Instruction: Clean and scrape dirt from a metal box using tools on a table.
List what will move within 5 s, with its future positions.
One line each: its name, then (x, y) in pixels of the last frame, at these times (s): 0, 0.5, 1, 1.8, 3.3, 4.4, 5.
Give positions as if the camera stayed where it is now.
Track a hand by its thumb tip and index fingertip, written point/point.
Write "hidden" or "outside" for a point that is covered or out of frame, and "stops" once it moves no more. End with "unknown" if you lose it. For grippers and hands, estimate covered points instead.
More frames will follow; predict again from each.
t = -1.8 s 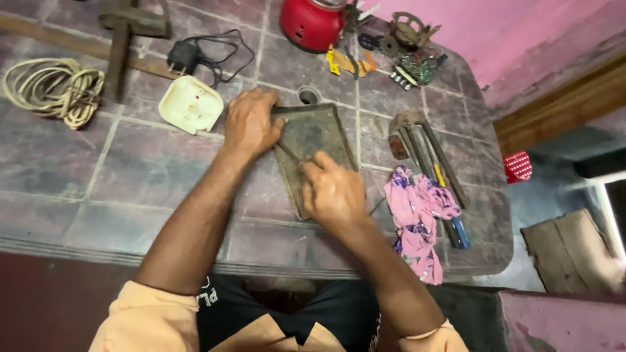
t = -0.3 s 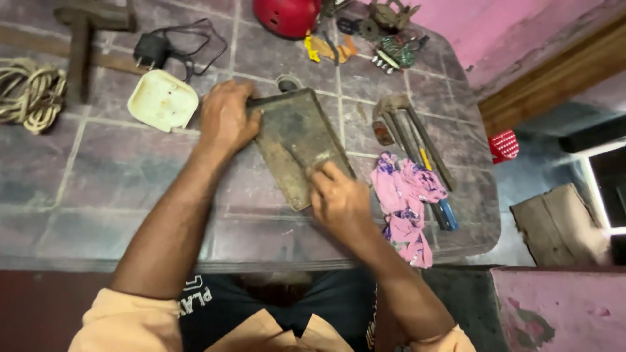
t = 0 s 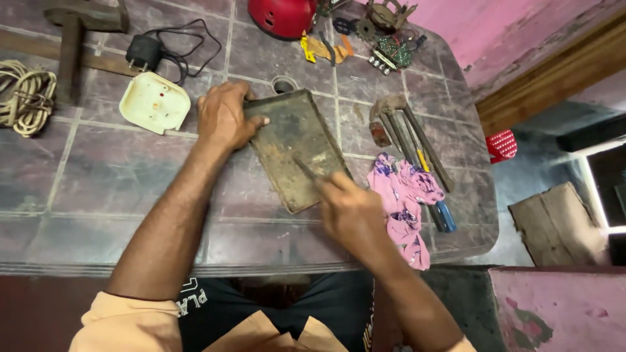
thin dark metal scraping tool: (313, 177) (307, 159) (299, 150) (312, 152) (348, 178) (349, 194) (348, 183)
left hand: (266, 122)/(250, 100) (267, 121)/(253, 99) (268, 121)/(253, 101) (266, 121)/(259, 100) (285, 127)/(269, 95) (300, 190)/(296, 140) (304, 197)/(295, 138)
right hand: (328, 197)/(318, 185) (314, 171)/(309, 158) (312, 173)/(306, 157) (324, 169)/(320, 157) (361, 196)/(357, 177) (354, 211)/(346, 200) (353, 193)/(347, 187)

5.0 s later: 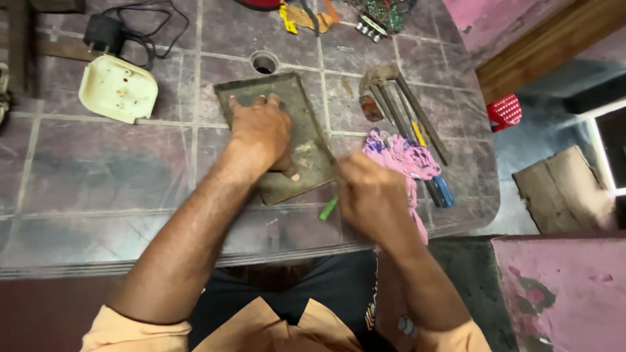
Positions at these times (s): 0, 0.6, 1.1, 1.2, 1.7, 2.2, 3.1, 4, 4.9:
thin dark metal scraping tool: (335, 164) (327, 149) (342, 181) (338, 176) (319, 155) (324, 178) (313, 159) (318, 174) (312, 155)
left hand: (292, 179)/(278, 116) (294, 180)/(275, 108) (298, 178)/(277, 99) (298, 176)/(277, 98) (297, 176)/(274, 101) (297, 174)/(276, 100) (300, 172)/(273, 97) (296, 170)/(270, 96) (298, 168)/(267, 92)
right hand: (340, 174)/(334, 169) (342, 173)/(340, 168) (353, 196)/(353, 196) (349, 196)/(344, 195) (330, 172)/(326, 166) (332, 196)/(327, 194) (325, 175)/(323, 172) (331, 191)/(325, 189) (324, 171)/(321, 163)

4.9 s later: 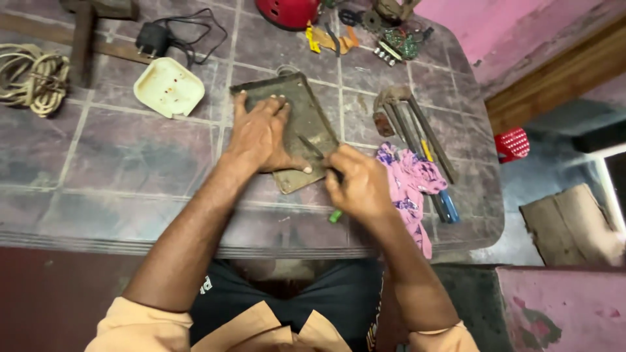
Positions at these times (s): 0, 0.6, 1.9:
thin dark metal scraping tool: (321, 156) (312, 163) (309, 122)
left hand: (306, 173)/(284, 103) (305, 172)/(284, 102) (305, 169)/(272, 109)
right hand: (331, 173)/(329, 164) (327, 183)/(320, 170) (320, 139)/(320, 131)

